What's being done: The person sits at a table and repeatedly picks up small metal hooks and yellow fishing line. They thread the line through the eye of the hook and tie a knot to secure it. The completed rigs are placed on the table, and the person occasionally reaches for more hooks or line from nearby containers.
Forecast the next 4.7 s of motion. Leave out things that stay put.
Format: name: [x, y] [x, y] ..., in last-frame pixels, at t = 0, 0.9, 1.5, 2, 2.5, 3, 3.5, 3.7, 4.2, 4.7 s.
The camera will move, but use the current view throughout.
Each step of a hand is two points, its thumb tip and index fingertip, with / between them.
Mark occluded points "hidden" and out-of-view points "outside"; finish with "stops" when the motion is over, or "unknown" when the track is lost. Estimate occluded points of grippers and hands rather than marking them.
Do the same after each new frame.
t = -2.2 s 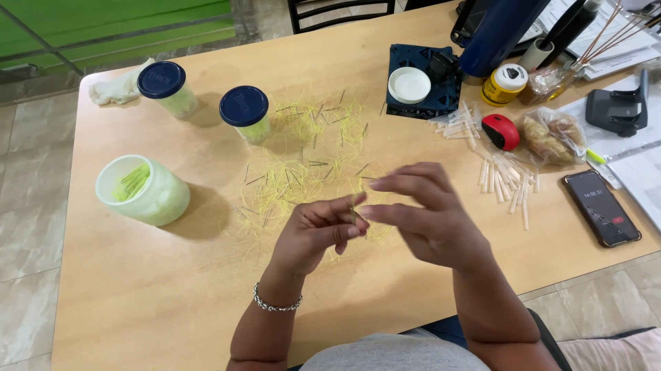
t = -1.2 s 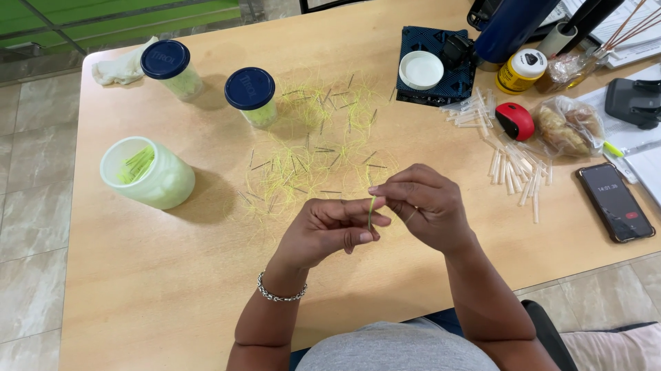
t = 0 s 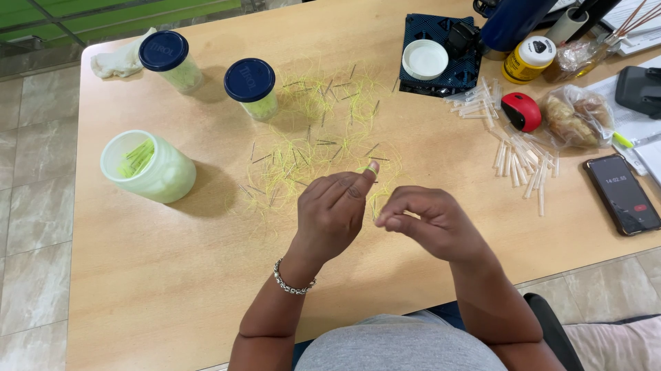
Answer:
metal needle with yellow line: [372, 173] [378, 203] [365, 191] [374, 178] [375, 193] [384, 208] [385, 220] [387, 216] [385, 208] [386, 214]
left hand: [364, 185]/[379, 169] [372, 219]/[385, 192] [372, 211]/[372, 173] [364, 189]/[381, 174] [377, 209]/[382, 179] [384, 221]/[393, 199] [381, 233]/[393, 214] [381, 231]/[394, 212] [380, 224]/[392, 203] [377, 232]/[393, 211]
right hand: [390, 217]/[382, 222] [392, 180]/[388, 182] [371, 198]/[368, 196] [383, 187]/[379, 189] [429, 175]/[428, 168] [383, 195]/[383, 194] [395, 209]/[390, 214] [398, 198]/[395, 201] [404, 186]/[400, 171] [403, 201]/[396, 203]

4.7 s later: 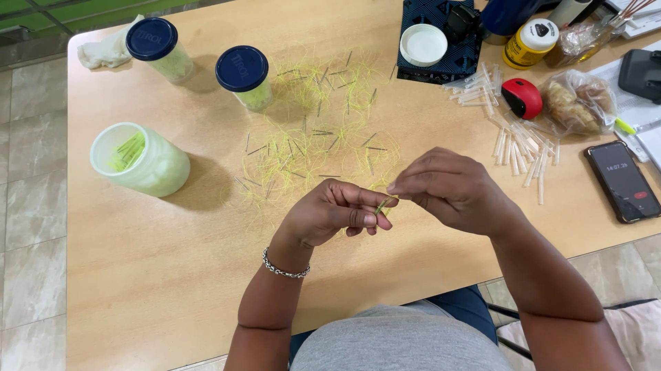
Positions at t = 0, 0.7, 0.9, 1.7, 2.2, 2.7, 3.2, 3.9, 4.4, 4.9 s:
metal needle with yellow line: [383, 204] [383, 198] [388, 188] [387, 185] [384, 188] [381, 190] [374, 206] [360, 238] [360, 226] hidden
left hand: [374, 222]/[390, 201] [376, 212]/[383, 196] [378, 197]/[382, 185] [382, 192]/[383, 191] [379, 189]/[383, 196] [380, 192]/[379, 183] [370, 207]/[373, 212] [361, 238]/[362, 249] [356, 225]/[357, 228] [449, 154]/[446, 153]
right hand: [400, 191]/[394, 193] [395, 198]/[393, 193] [396, 188]/[395, 187] [395, 180]/[396, 179] [384, 209]/[374, 183] [391, 192]/[384, 191] [383, 204]/[380, 205] [367, 249]/[359, 235] [371, 224]/[365, 228] [395, 158]/[393, 162]

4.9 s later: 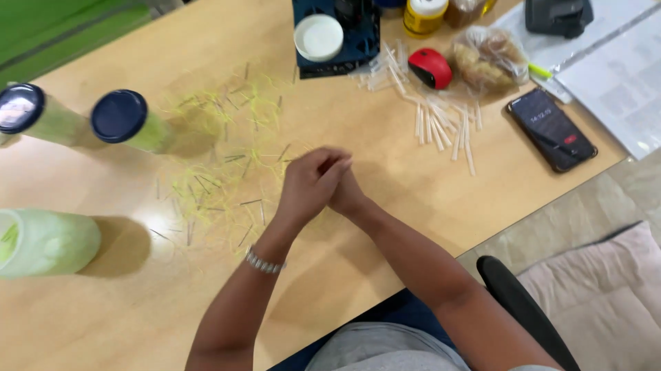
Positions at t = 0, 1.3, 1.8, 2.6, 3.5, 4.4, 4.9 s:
metal needle with yellow line: hidden hidden [293, 162] [248, 215] [251, 215] [248, 223] [249, 230]
small clear plastic tube: hidden hidden [268, 198] [232, 213] [258, 228] [244, 226] [249, 230]
left hand: [349, 159]/[348, 157] [385, 72]/[386, 67] [262, 207]/[265, 197] [227, 220]/[233, 212] [259, 227]/[255, 206] [244, 229]/[244, 215] [253, 232]/[252, 228]
right hand: [305, 172]/[306, 176] [308, 179]/[310, 181] [303, 156]/[304, 157] [253, 208]/[254, 211] [253, 208]/[255, 210] [251, 216]/[252, 216] [249, 227]/[249, 227]

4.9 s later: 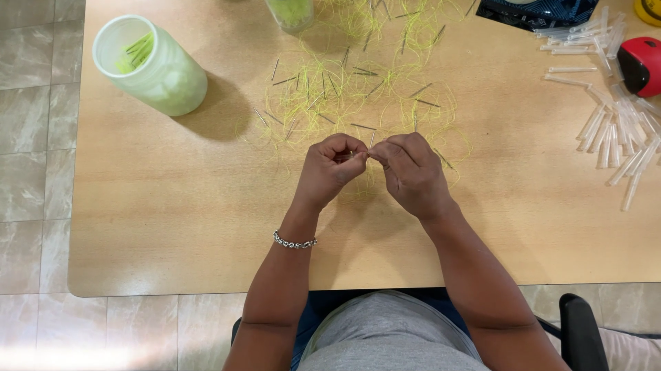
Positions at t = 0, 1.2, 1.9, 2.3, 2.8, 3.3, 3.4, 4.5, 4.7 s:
metal needle with yellow line: [369, 154] [373, 148] [372, 159] [370, 153] [374, 156] [376, 151] [376, 149] [383, 138] [381, 138]
left hand: [369, 158]/[368, 153] [370, 151]/[374, 144] [375, 161]/[375, 156] [362, 156]/[363, 155] [365, 160]/[365, 160] [367, 154]/[366, 155] [367, 153]/[365, 154] [374, 146]/[373, 138] [370, 145]/[372, 141]
right hand: [375, 151]/[375, 151] [381, 144]/[378, 145] [372, 161]/[369, 148] [383, 170]/[385, 134] [384, 162]/[386, 153] [388, 165]/[388, 148] [387, 164]/[388, 151] [385, 140]/[397, 135] [380, 142]/[392, 136]

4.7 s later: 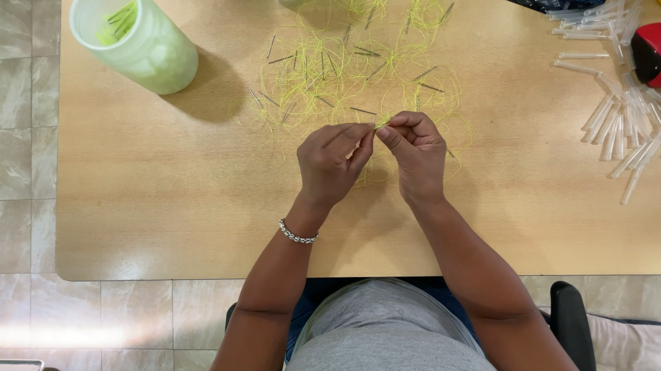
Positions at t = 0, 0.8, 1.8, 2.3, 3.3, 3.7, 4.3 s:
metal needle with yellow line: [381, 124] [383, 162] [375, 160] [378, 164] [378, 157] [384, 139] [370, 134]
left hand: [370, 130]/[373, 126] [373, 170]/[376, 165] [371, 165]/[373, 160] [368, 171]/[371, 166] [377, 157]/[378, 153] [373, 148]/[381, 134] [360, 136]/[368, 123]
right hand: [380, 127]/[393, 122] [383, 177]/[379, 153] [377, 164]/[373, 156] [381, 170]/[377, 158] [374, 160]/[378, 151] [381, 141]/[395, 128] [377, 140]/[370, 129]

